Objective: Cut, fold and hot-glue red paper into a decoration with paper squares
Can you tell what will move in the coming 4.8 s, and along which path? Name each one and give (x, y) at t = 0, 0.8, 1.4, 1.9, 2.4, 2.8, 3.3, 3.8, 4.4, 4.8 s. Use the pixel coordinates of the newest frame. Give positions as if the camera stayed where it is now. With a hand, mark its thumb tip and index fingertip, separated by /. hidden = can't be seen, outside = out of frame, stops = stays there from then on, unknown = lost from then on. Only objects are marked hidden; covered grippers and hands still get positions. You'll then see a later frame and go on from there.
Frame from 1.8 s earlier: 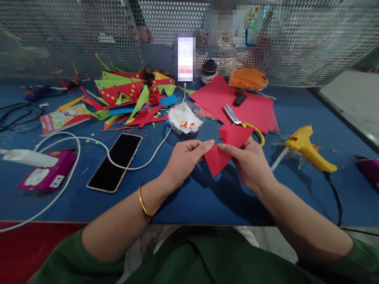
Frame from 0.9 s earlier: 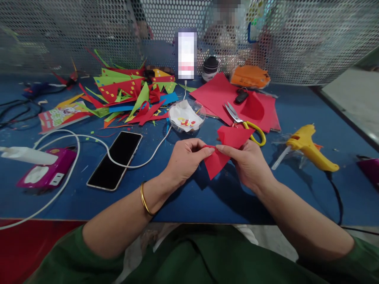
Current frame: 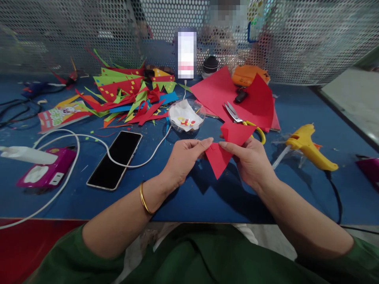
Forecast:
folded red paper piece: (225, 148) (225, 146) (216, 156) (216, 161) (213, 163) (207, 161) (214, 158) (208, 154) (205, 156) (205, 156)
yellow hot glue gun: (307, 144) (307, 144) (307, 144) (307, 144) (303, 139) (309, 140) (290, 133) (249, 150) (239, 158) (239, 158)
left hand: (219, 137)/(216, 152) (219, 143)/(214, 153) (215, 146)/(212, 138) (217, 147)/(213, 145) (221, 150)/(209, 143) (218, 150)/(206, 142) (216, 156)/(209, 142) (208, 148)/(206, 138) (205, 148)/(205, 135) (204, 148)/(205, 135)
right hand: (219, 142)/(223, 136) (217, 143)/(221, 139) (211, 152)/(211, 139) (212, 158)/(208, 146) (307, 153)/(307, 149) (310, 152)/(318, 145) (261, 142)/(256, 140) (234, 162)/(236, 154) (227, 167)/(233, 164) (227, 166)/(233, 164)

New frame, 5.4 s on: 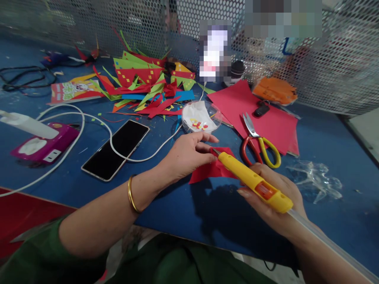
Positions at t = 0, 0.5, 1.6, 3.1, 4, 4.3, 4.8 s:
folded red paper piece: (213, 167) (213, 167) (214, 167) (213, 161) (220, 174) (220, 173) (223, 174)
yellow hot glue gun: (253, 181) (253, 181) (253, 180) (348, 167) (347, 186) stops
left hand: (215, 159)/(219, 143) (214, 160)/(219, 143) (215, 160)/(219, 144) (219, 154)/(215, 139) (220, 170)/(223, 150) (220, 168)/(223, 153) (225, 159)/(221, 169)
right hand: (237, 187)/(245, 184) (236, 186)/(245, 185) (237, 184)/(248, 186) (331, 176)/(337, 175) (230, 160)/(225, 158) (233, 160)/(229, 163) (235, 159)/(231, 163)

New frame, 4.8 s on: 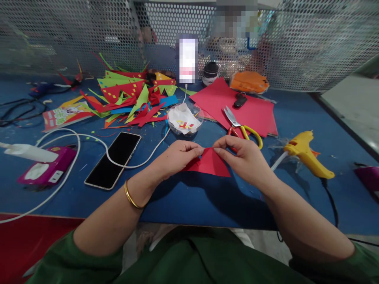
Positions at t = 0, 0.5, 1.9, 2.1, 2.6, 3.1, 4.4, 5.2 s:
right hand: (217, 149)/(214, 152) (215, 147)/(211, 152) (212, 155)/(209, 146) (214, 152)/(211, 144) (214, 150)/(210, 144) (205, 153)/(209, 148) (208, 152)/(212, 147) (209, 152)/(212, 147)

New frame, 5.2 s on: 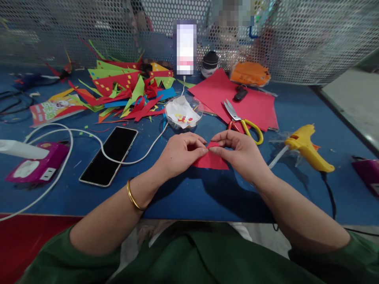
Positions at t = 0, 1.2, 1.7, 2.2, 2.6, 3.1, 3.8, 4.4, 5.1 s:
folded red paper piece: (210, 159) (210, 158) (210, 155) (207, 152) (208, 151) (206, 150) stops
left hand: (206, 150)/(206, 155) (205, 148)/(206, 154) (208, 142)/(209, 141) (204, 136)/(198, 137) (207, 138)/(201, 140) (210, 139)/(200, 139) (205, 135)/(199, 138) (209, 139)/(203, 141) (206, 143)/(199, 137)
right hand: (208, 147)/(211, 141) (208, 146)/(210, 139) (214, 139)/(216, 133) (216, 137)/(219, 131) (214, 138)/(218, 135) (212, 137)/(217, 135) (214, 136)/(217, 134) (212, 138)/(216, 134) (211, 139)/(215, 136)

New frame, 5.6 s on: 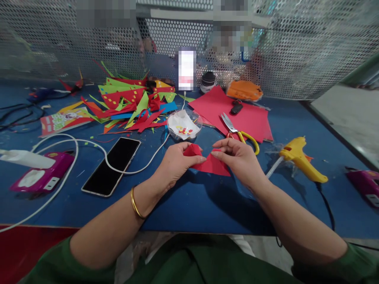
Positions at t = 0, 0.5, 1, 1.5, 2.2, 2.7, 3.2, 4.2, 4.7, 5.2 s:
folded red paper piece: (207, 163) (205, 159) (203, 167) (200, 169) (198, 170) (198, 169) (197, 170) (199, 170) (203, 169) (203, 169)
left hand: (208, 158)/(202, 151) (206, 151)/(201, 148) (196, 158)/(194, 153) (189, 184)/(194, 175) (193, 181)/(194, 177) (191, 179)/(193, 178) (193, 179)/(193, 178) (195, 176)/(194, 177) (200, 175)/(197, 178) (200, 174)/(196, 178)
right hand: (210, 151)/(213, 147) (209, 151)/(212, 147) (211, 159)/(211, 153) (215, 179)/(213, 173) (209, 176)/(205, 176) (206, 174)/(201, 173) (204, 176)/(198, 176) (203, 175)/(204, 177) (205, 173)/(206, 177) (206, 173)/(208, 177)

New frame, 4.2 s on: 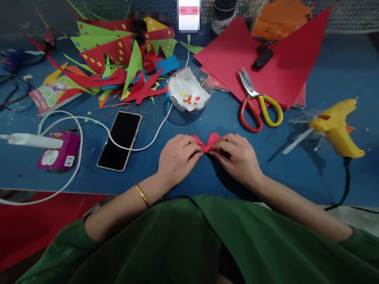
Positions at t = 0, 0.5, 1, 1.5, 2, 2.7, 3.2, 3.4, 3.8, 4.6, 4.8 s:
folded red paper piece: (206, 145) (211, 143) (210, 143) (211, 143) (213, 143) (215, 143) (214, 144) (214, 144) (214, 143) (207, 146) (206, 147)
left hand: (202, 151)/(201, 152) (207, 150)/(204, 153) (207, 149)/(202, 153) (206, 149)/(202, 153) (206, 149)/(202, 154) (205, 148)/(202, 154) (206, 148)/(203, 154) (206, 148)/(203, 154) (206, 148)/(203, 154) (191, 150)/(190, 156) (189, 150)/(188, 155)
right hand: (210, 150)/(211, 151) (212, 148)/(214, 151) (213, 147)/(216, 151) (218, 146)/(221, 150) (222, 145)/(229, 148) (240, 143)/(238, 142) (219, 167)/(215, 155) (227, 164)/(227, 147) (218, 168)/(210, 153) (211, 170)/(203, 156) (211, 170)/(203, 156)

